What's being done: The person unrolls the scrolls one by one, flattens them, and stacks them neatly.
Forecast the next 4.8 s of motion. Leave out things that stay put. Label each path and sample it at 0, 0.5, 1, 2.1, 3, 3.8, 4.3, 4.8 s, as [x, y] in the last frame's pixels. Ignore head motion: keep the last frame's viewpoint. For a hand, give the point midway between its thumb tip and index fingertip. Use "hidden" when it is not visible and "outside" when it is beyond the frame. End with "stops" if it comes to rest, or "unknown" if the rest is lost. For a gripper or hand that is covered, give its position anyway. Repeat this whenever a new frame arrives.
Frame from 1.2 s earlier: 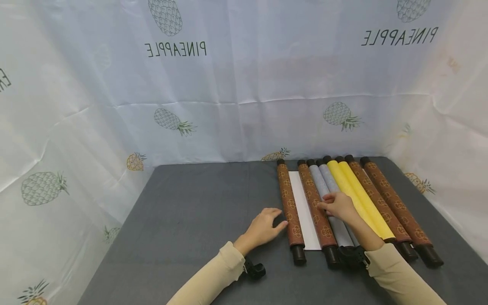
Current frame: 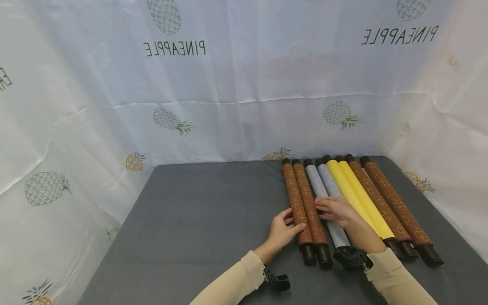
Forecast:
brown patterned scroll: [303, 207] [292, 207] [276, 207] [266, 207] stops
left hand: [299, 219] [288, 219] [271, 219] [260, 221] [258, 218] [256, 217] [253, 216] [251, 216]
right hand: [317, 203] [306, 205] [288, 207] [277, 213] [280, 212] [281, 214] [285, 214] [287, 214]

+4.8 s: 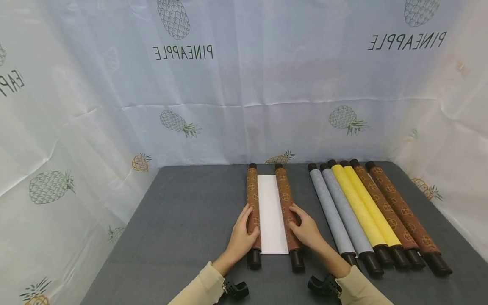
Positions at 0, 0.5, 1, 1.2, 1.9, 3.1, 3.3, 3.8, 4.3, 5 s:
left hand: [255, 219] [251, 218] [249, 218] [250, 219] [243, 218] [239, 218] [238, 218] [234, 216] [231, 216] [230, 217]
right hand: [292, 218] [292, 219] [296, 219] [296, 217] [300, 219] [305, 220] [306, 219] [308, 219] stops

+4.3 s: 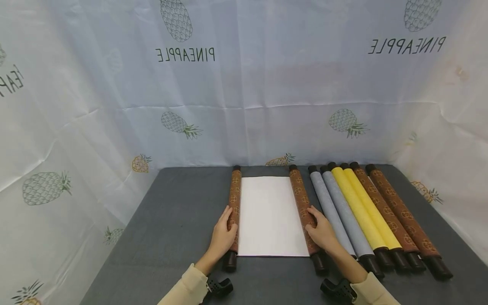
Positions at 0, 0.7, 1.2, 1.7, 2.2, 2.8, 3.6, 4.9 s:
brown patterned scroll: [269, 213] [268, 213] [268, 213] [268, 213] [267, 214] [267, 214] [261, 212] [248, 210]
left hand: [232, 218] [230, 220] [226, 220] [223, 218] [220, 216] [223, 219] [208, 218] [191, 215]

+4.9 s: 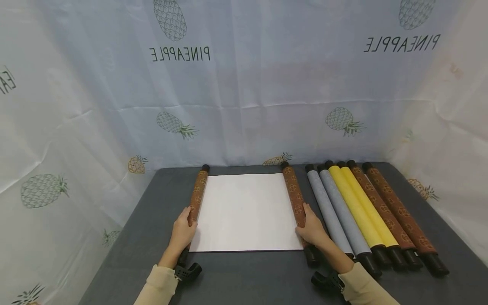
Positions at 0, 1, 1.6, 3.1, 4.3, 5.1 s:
brown patterned scroll: [246, 210] [242, 210] [241, 211] [239, 210] stops
left hand: [188, 216] [184, 220] [177, 220] [165, 218] [154, 218] [153, 217]

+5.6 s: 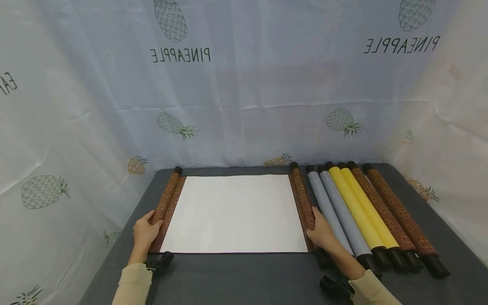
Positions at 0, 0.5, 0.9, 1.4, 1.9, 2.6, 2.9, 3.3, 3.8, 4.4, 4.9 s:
left hand: [152, 218] [149, 219] [149, 219] [149, 220] [151, 219] [178, 212] [229, 221] [289, 230] [334, 230] [340, 231] [344, 230]

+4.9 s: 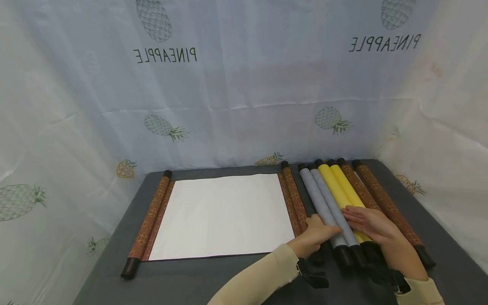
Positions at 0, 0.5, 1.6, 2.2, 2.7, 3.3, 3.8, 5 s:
grey scroll: [328, 207] [326, 207] [316, 185] [277, 172] [260, 167] [259, 165] [260, 162] [264, 165]
right hand: [350, 209] [349, 210] [326, 202] [286, 187] [267, 189] [267, 185] [275, 178] [276, 184]

